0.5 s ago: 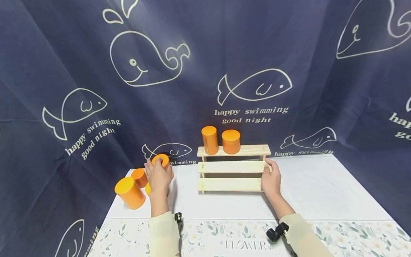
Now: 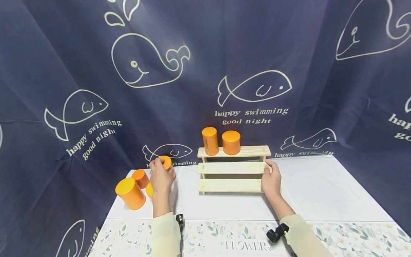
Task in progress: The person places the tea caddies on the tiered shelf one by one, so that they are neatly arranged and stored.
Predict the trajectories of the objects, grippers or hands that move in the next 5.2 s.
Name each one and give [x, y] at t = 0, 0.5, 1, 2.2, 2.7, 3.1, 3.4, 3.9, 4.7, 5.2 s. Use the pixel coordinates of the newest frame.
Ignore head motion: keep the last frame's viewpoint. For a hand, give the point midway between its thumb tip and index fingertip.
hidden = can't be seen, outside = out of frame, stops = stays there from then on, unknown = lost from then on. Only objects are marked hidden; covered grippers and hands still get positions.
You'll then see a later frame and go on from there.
large orange tea caddy: [166, 168] [167, 167] [167, 162] [161, 161] [162, 160] [170, 158] [174, 159] [181, 159] [199, 161] [213, 162]
left hand: [170, 165] [170, 163] [165, 154] [152, 151] [157, 148] [162, 148] [167, 147] [177, 147] [198, 149] [216, 152]

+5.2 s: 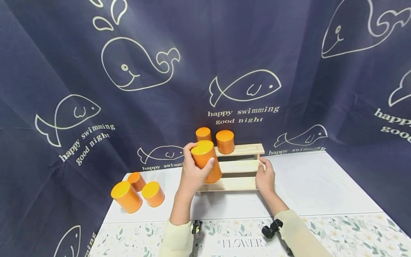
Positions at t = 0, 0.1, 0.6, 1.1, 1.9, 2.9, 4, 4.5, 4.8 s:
large orange tea caddy: [207, 161] [210, 162] [224, 162] [231, 161] [239, 154] [245, 147] [246, 138] stops
left hand: [209, 152] [214, 154] [229, 158] [236, 158] [245, 151] [251, 144] [251, 133] stops

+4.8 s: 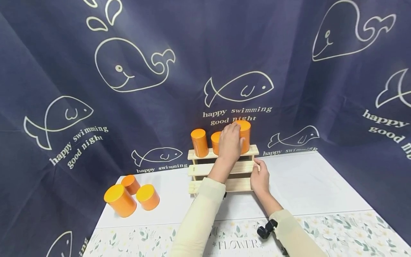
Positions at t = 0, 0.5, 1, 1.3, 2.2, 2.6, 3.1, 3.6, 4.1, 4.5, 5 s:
left hand: [246, 132] [246, 132] [246, 131] [244, 134] [237, 144] [231, 146] [225, 149] [215, 149] [198, 148] [188, 150] [173, 153]

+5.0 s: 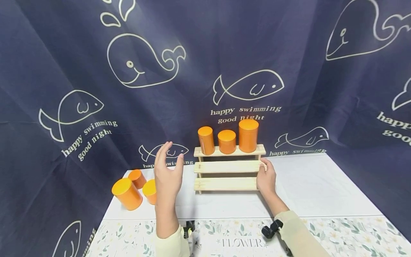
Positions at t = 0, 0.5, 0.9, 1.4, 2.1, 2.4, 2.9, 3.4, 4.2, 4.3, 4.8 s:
large orange tea caddy: [127, 194] [127, 194] [127, 194] [127, 194] [127, 194] [129, 194] [127, 193] [127, 194] [123, 188] stops
left hand: [180, 149] [165, 151] [155, 154] [134, 163] [117, 178] [120, 182] [123, 190] [125, 190] [120, 185] stops

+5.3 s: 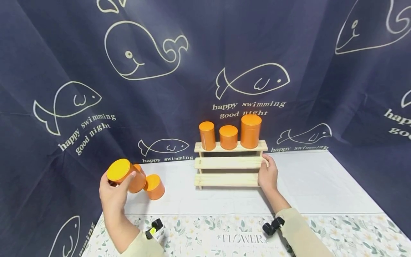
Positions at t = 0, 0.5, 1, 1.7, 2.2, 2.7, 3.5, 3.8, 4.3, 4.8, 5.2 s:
large orange tea caddy: [127, 176] [134, 172] [142, 169] [153, 166] [163, 163] [170, 159] [186, 157] [190, 156] [195, 157] [201, 157] [204, 157]
left hand: [125, 172] [133, 167] [138, 164] [152, 160] [163, 155] [170, 151] [187, 148] [192, 147] [197, 147] [203, 148] [206, 149]

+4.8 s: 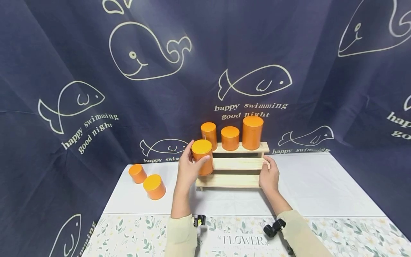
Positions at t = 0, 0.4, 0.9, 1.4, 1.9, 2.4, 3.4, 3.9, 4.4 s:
left hand: [204, 148] [208, 149] [210, 149] [211, 150] [211, 151] [211, 153] [204, 157] [189, 160] [172, 167]

